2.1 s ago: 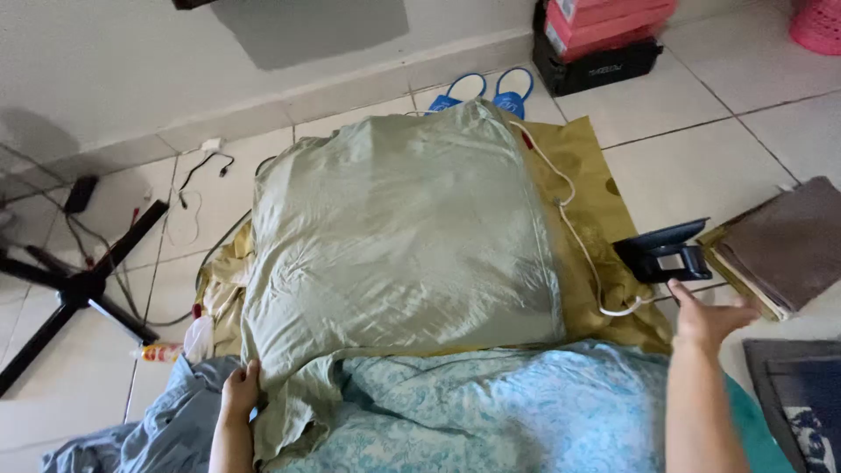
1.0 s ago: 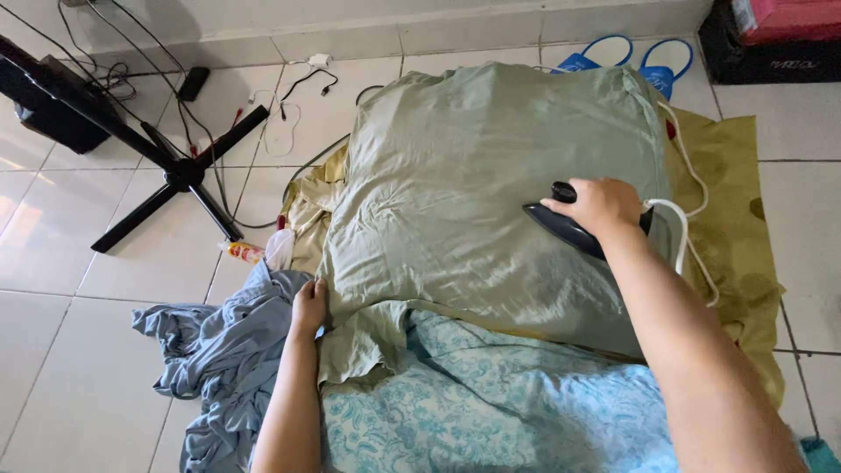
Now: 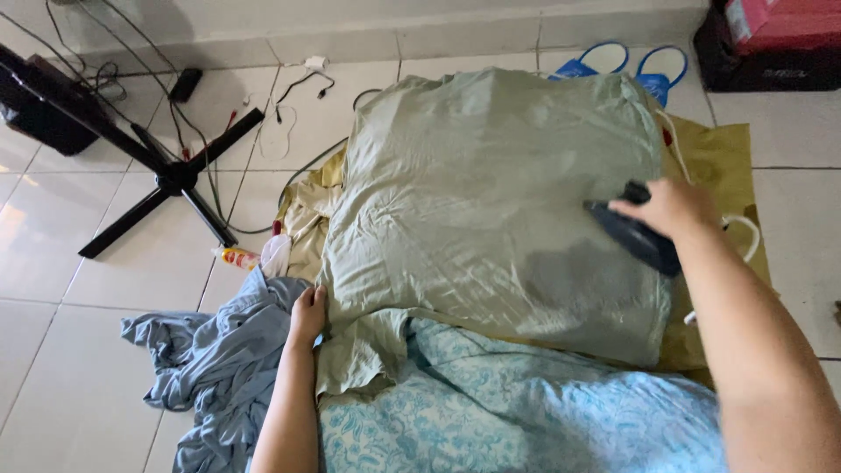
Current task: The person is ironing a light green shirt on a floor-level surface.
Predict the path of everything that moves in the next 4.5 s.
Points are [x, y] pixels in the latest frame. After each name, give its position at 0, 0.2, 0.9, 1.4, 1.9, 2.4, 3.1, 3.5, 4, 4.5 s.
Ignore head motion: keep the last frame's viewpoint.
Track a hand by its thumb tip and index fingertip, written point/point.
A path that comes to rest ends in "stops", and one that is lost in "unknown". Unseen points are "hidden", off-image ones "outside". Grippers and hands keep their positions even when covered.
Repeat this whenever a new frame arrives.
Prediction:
black clothes iron: [637, 231] [634, 294] [535, 249] [556, 231] [488, 188] [432, 259] [411, 223] [402, 204] [380, 221] [406, 217]
light green shirt: [489, 217] [493, 214] [504, 217] [490, 222] [477, 217] [460, 202] [431, 209] [423, 207] [426, 209] [442, 213]
left hand: [322, 287]/[322, 297] [324, 285]/[324, 295] [314, 279]/[313, 290] [318, 284]/[314, 293] [312, 267]/[317, 265] [302, 265]/[312, 269] stops
right hand: [611, 205]/[641, 192] [608, 291]/[636, 262] [501, 243]/[529, 231] [524, 210]/[556, 198] [453, 172]/[483, 156] [397, 261]/[425, 242] [371, 216]/[397, 199] [368, 206]/[393, 190] [339, 218]/[365, 199] [363, 212]/[388, 195]

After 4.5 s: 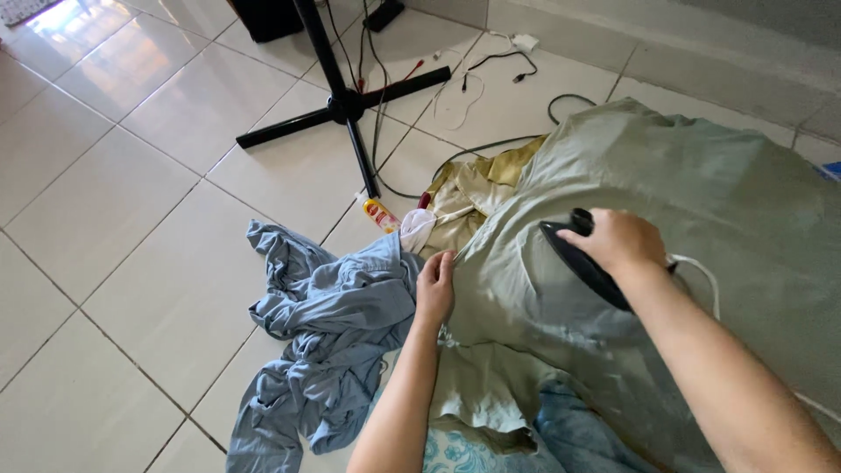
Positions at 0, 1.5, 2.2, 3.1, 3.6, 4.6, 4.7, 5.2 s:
black clothes iron: [591, 260] [759, 418] outside [838, 455] outside outside outside outside
light green shirt: [637, 276] [679, 301] [680, 305] [677, 298] [677, 290] [671, 298] stops
left hand: [448, 256]/[454, 254] [458, 264]/[452, 271] [457, 264]/[451, 272] [457, 264]/[449, 273] [456, 260]/[451, 271] [457, 261]/[451, 271] [458, 261]/[451, 273] [455, 266]/[452, 278]
right hand: [555, 235]/[585, 228] [718, 395]/[767, 403] outside [822, 416]/outside outside outside outside outside

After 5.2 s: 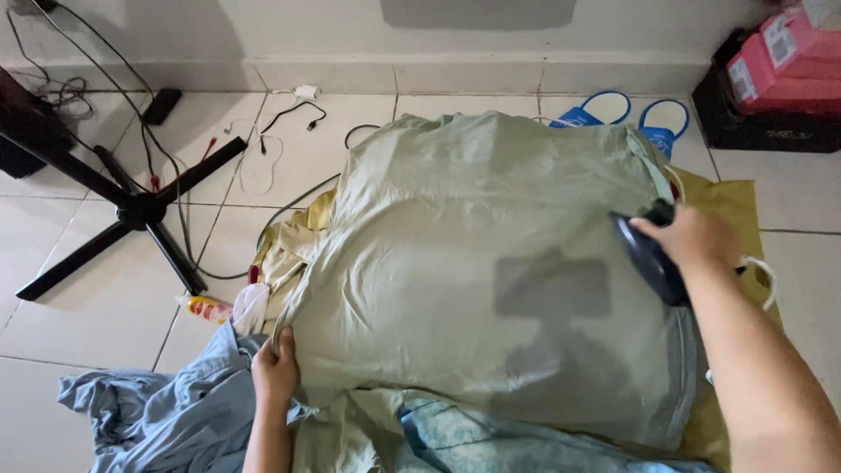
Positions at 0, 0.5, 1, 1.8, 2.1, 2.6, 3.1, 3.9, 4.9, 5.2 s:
black clothes iron: [653, 255] [603, 279] [550, 203] [453, 189] [383, 270] [343, 218] [295, 334] [390, 417] [688, 368] [683, 446]
light green shirt: [493, 273] [488, 274] [477, 271] [462, 264] [457, 260] [438, 260] [439, 262] [488, 271] [497, 276] [500, 275]
left hand: [288, 331]/[295, 342] [287, 334]/[293, 346] [279, 336]/[287, 342] [275, 335]/[286, 345] [274, 328]/[284, 338] [264, 329]/[276, 328] [267, 331]/[276, 330] [278, 330]/[282, 327] [282, 332]/[284, 335] [281, 332]/[284, 335]
right hand: [630, 226]/[677, 223] [588, 269]/[620, 253] [537, 181]/[576, 174] [449, 167]/[485, 154] [398, 255]/[425, 237] [346, 199]/[375, 180] [324, 311]/[352, 283] [419, 389]/[447, 361] [650, 308]/[693, 305] [623, 411]/[656, 396]

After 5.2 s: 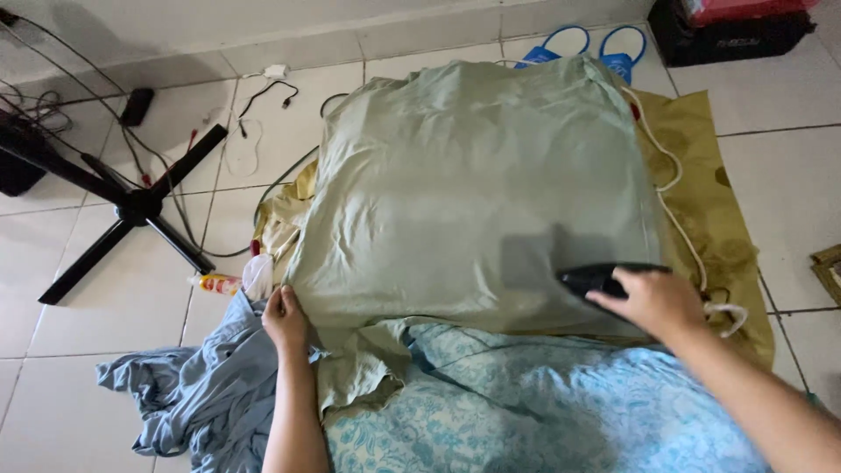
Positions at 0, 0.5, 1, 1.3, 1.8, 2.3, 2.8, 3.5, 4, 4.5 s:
black clothes iron: [615, 286] [673, 229] [790, 246] [772, 257] stops
light green shirt: [476, 208] [479, 210] [482, 208] [490, 204] [490, 204] [490, 204] [490, 204] [496, 217] [493, 228] [487, 252]
left hand: [287, 287]/[291, 292] [291, 292]/[297, 302] [293, 293]/[293, 297] [306, 303]/[306, 308] [308, 318]/[310, 318] [309, 324]/[305, 325] [311, 330]/[308, 331] [316, 328]/[320, 342] [289, 335]/[286, 336] [264, 377]/[255, 353]
right hand: [591, 300]/[619, 285] [657, 196]/[699, 205] [801, 267]/[834, 274] [760, 299]/[779, 295] [630, 302]/[631, 294] [650, 307]/[650, 292] [640, 300]/[646, 294] [631, 313]/[649, 314] [729, 308]/[725, 298] [734, 345]/[729, 349]

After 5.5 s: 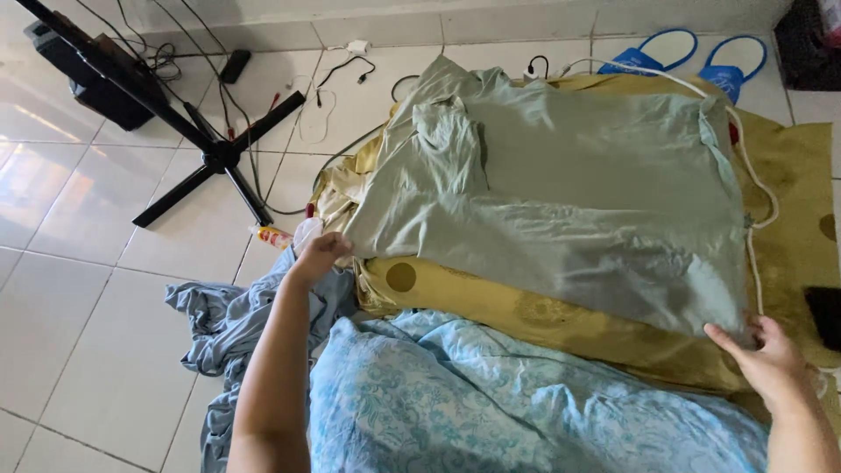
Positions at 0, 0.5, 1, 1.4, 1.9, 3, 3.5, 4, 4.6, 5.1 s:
black clothes iron: [824, 315] [824, 315] [824, 315] [824, 315] [824, 315] [824, 315] outside [716, 255] [682, 292] [714, 255]
left hand: [347, 244]/[347, 244] [332, 232]/[323, 244] [338, 247]/[323, 238] [524, 264]/[535, 244] [563, 257]/[563, 222] [638, 284]/[637, 281] [547, 337]/[560, 332] [405, 271]/[391, 236] [445, 261]/[426, 228] [444, 260]/[426, 227]
right hand: [711, 326]/[739, 323] [724, 329]/[741, 324] [722, 333]/[753, 319] [539, 257]/[537, 227] [586, 262]/[600, 228] outside outside [697, 259]/[730, 237] [650, 296]/[683, 279] [684, 234]/[727, 219]

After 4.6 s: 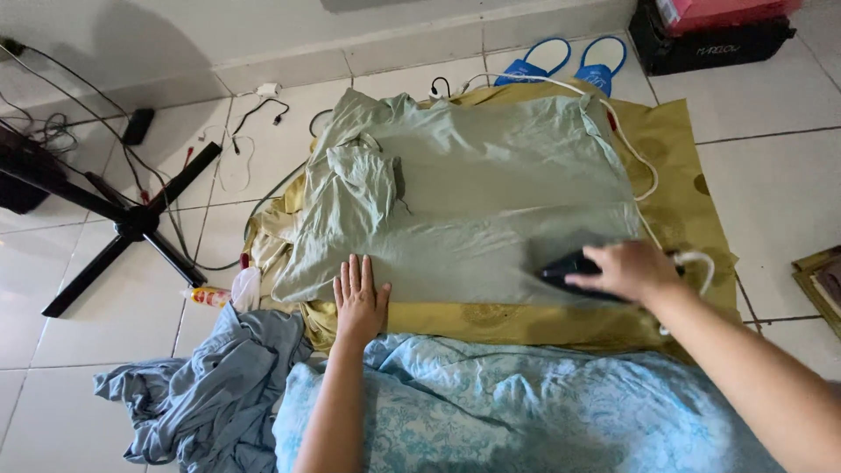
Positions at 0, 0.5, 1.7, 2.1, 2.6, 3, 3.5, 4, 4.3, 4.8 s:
black clothes iron: [594, 273] [612, 236] [527, 288] [604, 247] [642, 236] [475, 281] [431, 259] [387, 280] [361, 279] [339, 285]
light green shirt: [467, 204] [467, 204] [467, 204] [467, 204] [467, 204] [467, 204] [470, 201] [445, 197] [444, 198] [451, 192]
left hand: [387, 285]/[363, 257] [386, 284]/[363, 256] [387, 283]/[363, 254] [387, 282]/[363, 253] [391, 286]/[361, 255] [380, 295]/[322, 261] [301, 277]/[300, 292] [281, 275]/[286, 286] [280, 277]/[286, 283] [285, 280]/[286, 275]
right hand: [571, 282]/[595, 262] [587, 222]/[619, 204] [497, 292]/[529, 278] [575, 226]/[606, 214] [618, 217]/[660, 207] [460, 272]/[485, 245] [419, 250]/[441, 221] [377, 275]/[402, 250] [343, 273]/[371, 253] [326, 287]/[348, 263]

